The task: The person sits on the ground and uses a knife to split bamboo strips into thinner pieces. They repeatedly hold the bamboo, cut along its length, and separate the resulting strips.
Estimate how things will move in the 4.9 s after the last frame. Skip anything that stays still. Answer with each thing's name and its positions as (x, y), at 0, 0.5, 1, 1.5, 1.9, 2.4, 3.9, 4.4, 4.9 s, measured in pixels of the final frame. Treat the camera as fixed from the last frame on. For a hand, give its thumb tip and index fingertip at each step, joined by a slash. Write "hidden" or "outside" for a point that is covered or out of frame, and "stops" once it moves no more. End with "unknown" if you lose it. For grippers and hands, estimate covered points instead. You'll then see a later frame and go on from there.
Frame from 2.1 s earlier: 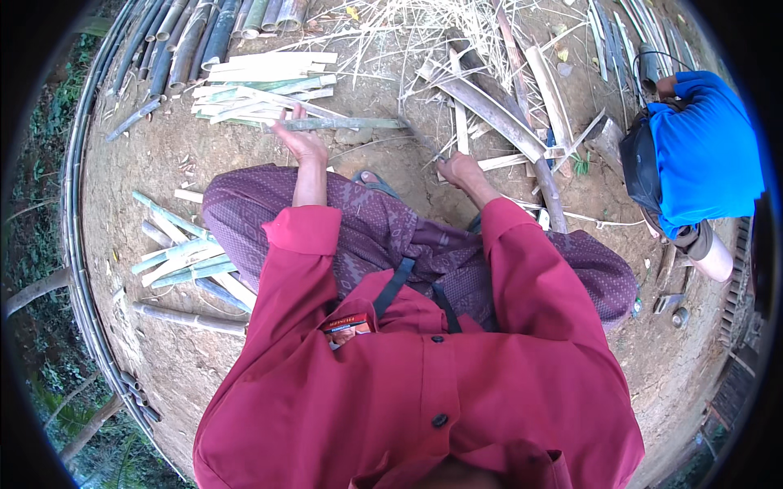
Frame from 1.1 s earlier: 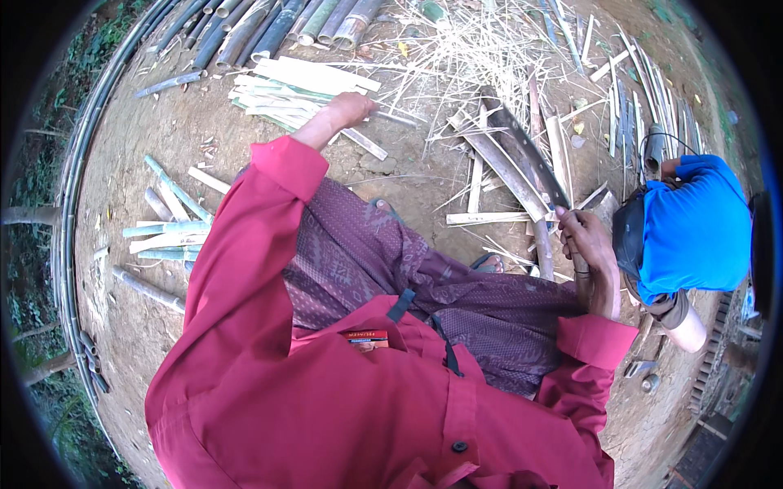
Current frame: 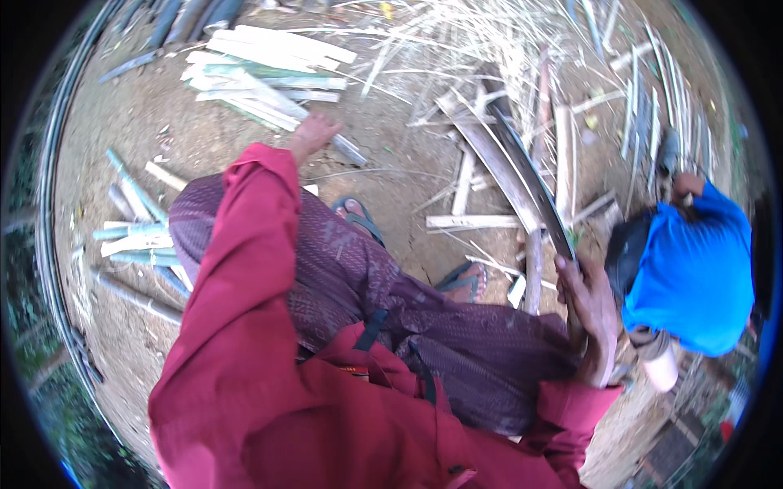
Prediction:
large knife with wooden handle: (548, 214) (611, 225) (632, 241) (662, 249) (585, 208) (432, 182) (385, 204) (411, 196) (430, 192)
narrow green bamboo strip: (300, 116) (270, 105) (239, 96) stops
wide split bamboo section: (492, 159) (492, 159) (492, 159) (527, 110) (390, 78) (405, 159) (384, 175) (397, 180) (405, 185)
left hand: (325, 137)/(338, 126) (326, 77)/(349, 58) (521, 209)/(548, 207) (536, 132)/(548, 100) (372, 76)/(403, 36) (387, 158)/(411, 123) unknown
right hand: (560, 260)/(562, 278) (607, 253)/(595, 272) (626, 255)/(608, 268) (652, 261)/(629, 270) (569, 253)/(556, 236) (431, 237)/(438, 234) (384, 263)/(405, 266) (409, 254)/(425, 255) (425, 250)/(434, 257)

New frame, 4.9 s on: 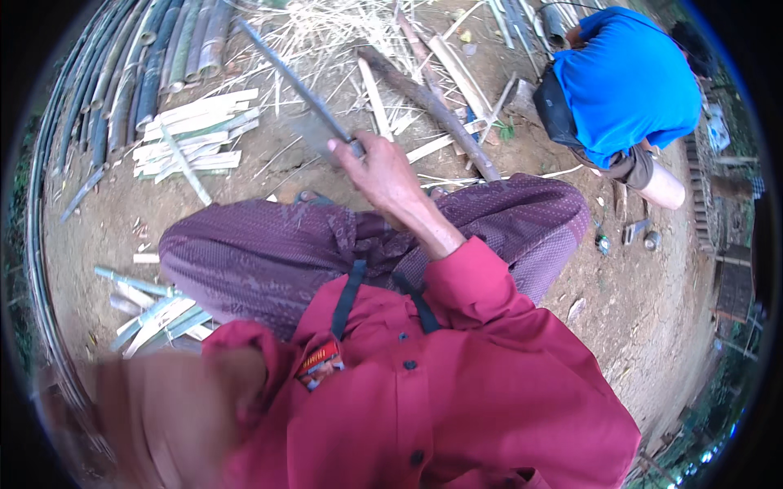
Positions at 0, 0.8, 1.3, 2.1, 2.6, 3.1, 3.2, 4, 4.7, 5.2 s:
large knife with wooden handle: (321, 110) (311, 122) (308, 118) (342, 85) (325, 65) (344, 77) (358, 72) (383, 23) (376, 100) (368, 87)
wide split bamboo section: (318, 132) (299, 138) (307, 128) (315, 120) (327, 101) (338, 112) (356, 117) (282, 86) (350, 86) (341, 63)
right hand: (336, 144)/(357, 159) (327, 156)/(354, 167) (331, 154)/(356, 161) (353, 107)/(365, 122) (337, 77)/(356, 93) (341, 89)/(361, 101) (351, 105)/(360, 102) outside (379, 104)/(382, 109) (370, 119)/(378, 120)

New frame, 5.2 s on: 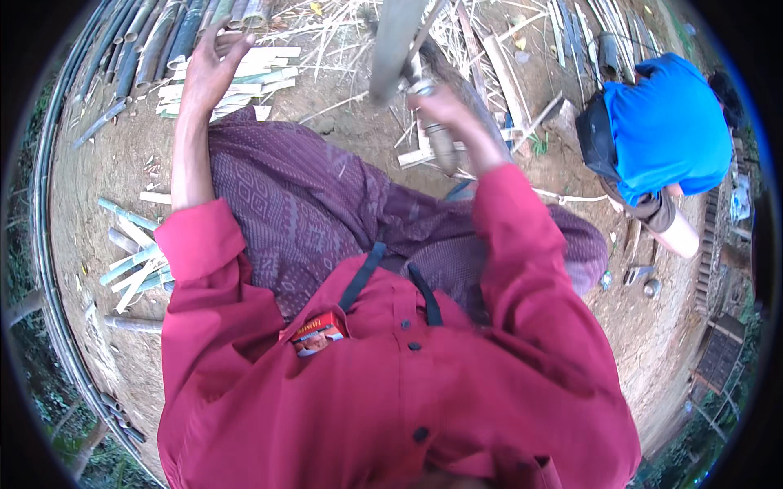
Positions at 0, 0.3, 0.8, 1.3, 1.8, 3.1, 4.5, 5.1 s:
large knife with wooden handle: (414, 71) (414, 89) (390, 109) (389, 107) (402, 103) (395, 119) (409, 121) (409, 121)
wide split bamboo section: (394, 43) (391, 50) (373, 75) (365, 67) (383, 69) (388, 74) (391, 91) (392, 89)
left hand: (253, 37)/(231, 18) (287, 18)/outside (379, 47)/(373, 14) (361, 29)/(353, 10) (378, 41)/(376, 25) (396, 44)/(382, 7) (418, 40)/(404, 29) (409, 33)/(395, 36)
right hand: (409, 105)/(417, 106) (407, 108)/(414, 110) (383, 126)/(394, 128) (386, 123)/(395, 119) (398, 119)/(402, 117) (402, 137)/(410, 135) (421, 39)/(417, 41) (411, 33)/(404, 40)

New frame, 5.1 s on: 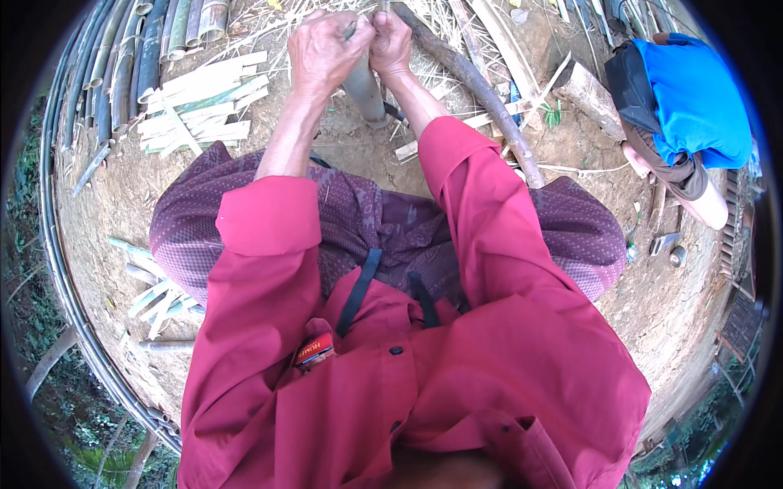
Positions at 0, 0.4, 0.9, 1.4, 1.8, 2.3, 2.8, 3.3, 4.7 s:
large knife with wooden handle: (394, 112) (394, 112) (399, 102) (404, 49) (404, 65) (320, 111) (288, 127) (323, 98) (374, 45)
wide split bamboo section: (363, 88) (367, 90) (313, 90) (315, 105) (326, 111) (324, 120) (315, 108) (330, 106) (332, 63)
pale bamboo slat: hidden (471, 46) (485, 70) stops
left hand: (365, 21)/(350, 28) (358, 44)/(344, 64) (271, 85)/(265, 62) (287, 79)/(280, 68) (296, 81)/(298, 73) (290, 92)/(292, 86) (274, 103)/(271, 86) (331, 89)/(330, 81) (136, 111)/(137, 90)
right hand: (371, 17)/(368, 25) outside/(509, 1) (432, 140)/(448, 124) (424, 98)/(431, 93) (421, 146)/(429, 114) (366, 186)/(378, 141) (346, 193)/(358, 156) (372, 181)/(385, 139) (397, 70)/(420, 53)

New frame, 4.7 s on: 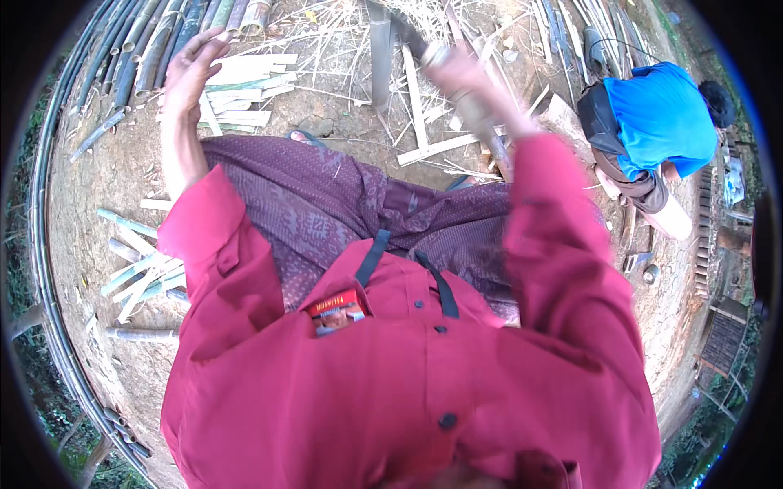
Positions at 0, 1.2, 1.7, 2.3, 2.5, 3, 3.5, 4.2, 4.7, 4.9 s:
large knife with wooden handle: (418, 44) outside outside outside outside outside (398, 46) (389, 65) (387, 116) (381, 112)
wide split bamboo section: (380, 55) outside (365, 3) outside outside outside (373, 21) (385, 29) (364, 65) (375, 62)
left hand: (224, 37)/(221, 28) (241, 34)/(232, 26) (237, 40)/(226, 29) (246, 40)/(232, 30) (259, 40)/(240, 32) (248, 47)/(234, 38) (258, 37)/(246, 26) (250, 20)/(235, 14) (351, 23)/(345, 27) (373, 18)/(373, 37)
right hand: (427, 66)/(441, 61) (455, 35)/(459, 38) outside/(450, 1) outside (402, 47)/(416, 43) (403, 34)/(414, 39) (395, 68)/(409, 69) (384, 90)/(392, 92) (386, 132)/(396, 134) (388, 139)/(394, 137)

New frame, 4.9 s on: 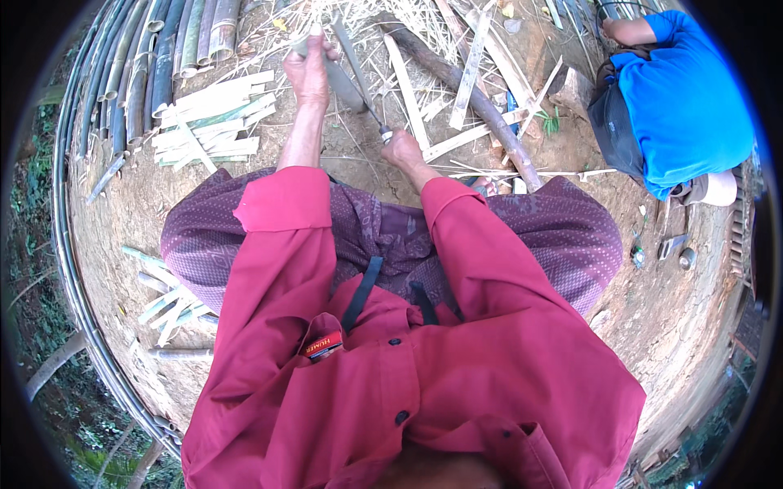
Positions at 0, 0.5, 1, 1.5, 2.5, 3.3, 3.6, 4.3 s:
large knife with wooden handle: (374, 116) (378, 112) (366, 106) (375, 131) (323, 129) (311, 120) (311, 114) (316, 121)
wide split bamboo section: (336, 79) (332, 80) (312, 114) (302, 118) (308, 138) (312, 134) (313, 130) (304, 128)
long pale bamboo slat: (351, 59) (413, 72) (483, 97) stops
left hand: (317, 30)/(328, 48) (295, 30)/(308, 51) (246, 82)/(274, 91) (249, 94)/(274, 89) (270, 121)/(262, 111) (291, 122)/(287, 110) (293, 119)/(288, 107) (269, 113)/(261, 106)
right hand: (385, 146)/(393, 140) (396, 145)/(396, 141) (377, 145)/(385, 130) (381, 167)/(391, 161) (352, 189)/(360, 161) (337, 178)/(349, 149) (339, 175)/(351, 150) (344, 167)/(348, 143)

